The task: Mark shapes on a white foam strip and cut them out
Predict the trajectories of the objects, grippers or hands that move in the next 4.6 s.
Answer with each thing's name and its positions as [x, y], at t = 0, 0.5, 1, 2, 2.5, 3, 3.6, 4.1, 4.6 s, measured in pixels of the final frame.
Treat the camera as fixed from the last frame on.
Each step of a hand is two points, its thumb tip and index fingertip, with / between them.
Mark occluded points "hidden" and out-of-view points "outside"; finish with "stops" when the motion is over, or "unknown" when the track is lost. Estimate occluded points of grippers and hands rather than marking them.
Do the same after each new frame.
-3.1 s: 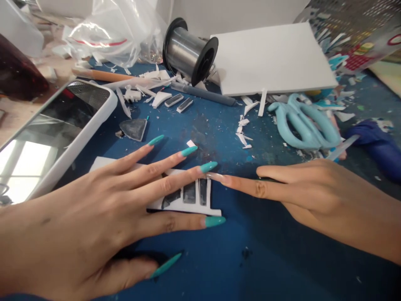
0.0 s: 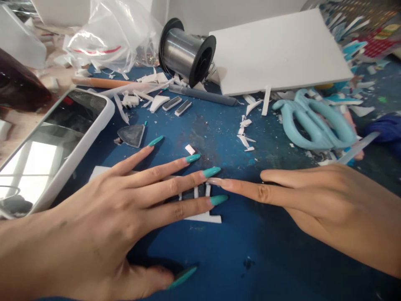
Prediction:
white foam strip with dark shapes: [170, 199] [170, 199] [170, 199] [169, 206] hidden hidden [153, 204] [159, 182] [160, 185]
green-handled craft knife: [217, 184] [226, 180] [225, 182] [225, 188] [223, 190] [220, 193] [217, 182] [227, 189] [221, 200]
small foam piece with dark rectangle: [202, 191] [202, 191] [202, 191] [205, 204] hidden hidden [194, 204] [195, 187] [195, 186]
thin white foam offcut: [208, 191] [208, 191] [208, 191] [210, 205] hidden hidden [199, 205] [200, 188] [199, 186]
left hand: [168, 264]/[210, 201] [166, 251]/[211, 205] [163, 258]/[213, 221] [155, 253]/[202, 222] unknown
right hand: [288, 183]/[224, 185] [300, 180]/[244, 173] [292, 185]/[231, 185] [280, 190]/[223, 187] unknown

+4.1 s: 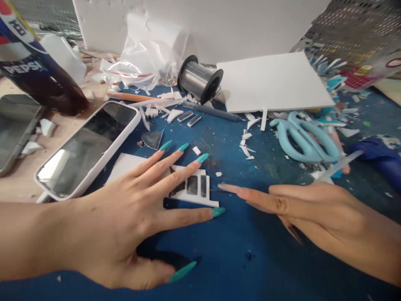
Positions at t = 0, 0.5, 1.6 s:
green-handled craft knife: [231, 191] [225, 203] [223, 201]
left hand: [170, 264]/[209, 210] [182, 257]/[216, 208] [173, 248]/[217, 206]
right hand: [277, 199]/[228, 187] [279, 203]/[241, 213] [280, 207]/[225, 204]

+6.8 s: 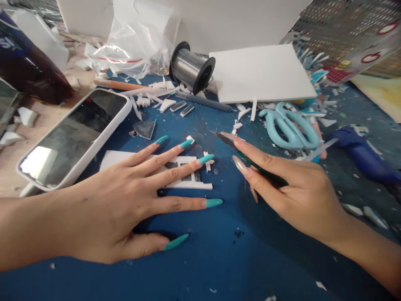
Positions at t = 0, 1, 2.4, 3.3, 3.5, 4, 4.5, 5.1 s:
white foam strip with dark shapes: [163, 171] [182, 175] [166, 181] [170, 176] [170, 174] [178, 182] [186, 205] [186, 205]
green-handled craft knife: [251, 163] [261, 156] [276, 160] [227, 144] [231, 142] [243, 130] [246, 136] [243, 132]
small foam piece with dark rectangle: [197, 176] hidden [210, 190] [215, 177] [217, 174] [225, 160] [213, 170] [205, 165]
left hand: [171, 239]/[208, 205] [200, 174]/[180, 165] [184, 198]/[181, 157] [181, 192]/[191, 152] [180, 189]/[192, 147] [188, 203]/[194, 165] [212, 192]/[193, 177] [218, 188]/[190, 200]
right hand: [246, 164]/[224, 138] [257, 160]/[239, 128] [252, 169]/[237, 150] [197, 179]/[220, 176] [200, 174]/[222, 172] [216, 139]/[231, 153] [213, 169]/[220, 169] [195, 172]/[210, 154]

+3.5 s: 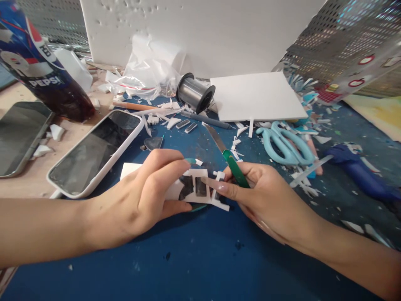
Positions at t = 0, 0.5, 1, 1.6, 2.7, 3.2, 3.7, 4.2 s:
white foam strip with dark shapes: [177, 186] [183, 193] [190, 215] stops
green-handled craft knife: [229, 159] [240, 150] [240, 158] [238, 152] [217, 163] [232, 155] [216, 180] [235, 175]
small foam piece with dark rectangle: [217, 187] [224, 175] [213, 184] [207, 179] [213, 177] [229, 155] [216, 193] [217, 203]
left hand: [185, 199]/[197, 165] [192, 213]/[197, 179] [213, 204]/[197, 189] [218, 200]/[194, 210] [216, 193]/[190, 205] [173, 127]/[175, 114] [210, 192]/[183, 197] [211, 199]/[186, 215]
right hand: [203, 187]/[222, 185] [216, 158]/[230, 168] [213, 184]/[220, 183] [198, 186]/[211, 169] [224, 170]/[188, 181] [228, 136]/[200, 161] [215, 174]/[205, 214] [214, 180]/[235, 204]

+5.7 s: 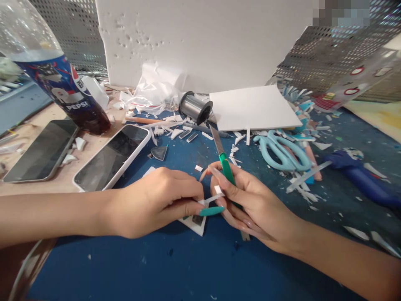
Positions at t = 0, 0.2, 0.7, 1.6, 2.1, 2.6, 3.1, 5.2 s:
white foam strip with dark shapes: [188, 220] [188, 220] [188, 220] [188, 220] [188, 220] [163, 195] [165, 194] [165, 191]
green-handled craft knife: [224, 161] [221, 162] [222, 168] [243, 154] [247, 146] [221, 129] [204, 127] [212, 189]
small foam piece with dark rectangle: [212, 197] [209, 197] [208, 203] [219, 166] [224, 154] [215, 137] [198, 137] [198, 141]
left hand: [206, 201]/[188, 218] [207, 203]/[184, 220] [209, 213]/[187, 225] [193, 176]/[176, 195] [199, 204]/[198, 168] [197, 242]/[204, 203] [197, 241]/[206, 201] [171, 266]/[204, 218]
right hand: [209, 167]/[205, 179] [216, 164]/[206, 181] [200, 187]/[212, 196] [214, 156]/[215, 174] [220, 147]/[216, 160] [208, 135]/[210, 125] [198, 131]/[198, 125] [248, 196]/[211, 184]

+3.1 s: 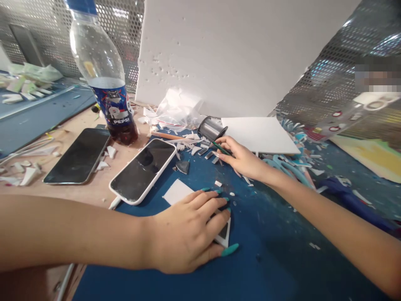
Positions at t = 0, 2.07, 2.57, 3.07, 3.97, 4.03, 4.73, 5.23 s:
white foam strip with dark shapes: [193, 207] [190, 205] [190, 208] [205, 240] [214, 230] [216, 230] [222, 213] [214, 207]
green-handled craft knife: [221, 148] [232, 205] [228, 205] [233, 195] [241, 195] [246, 192] [255, 196] hidden
left hand: [227, 253]/[228, 216] [203, 278]/[231, 232] [208, 279]/[231, 229] [209, 267]/[240, 243] [200, 280]/[208, 276] [207, 276]/[213, 269] [204, 265]/[238, 250] outside/[231, 249]
right hand: [216, 151]/[214, 145] [263, 214]/[235, 200] [271, 214]/[238, 198] [262, 209]/[242, 191] [262, 207]/[248, 188] [263, 206]/[252, 187] [261, 210]/[256, 185] unknown

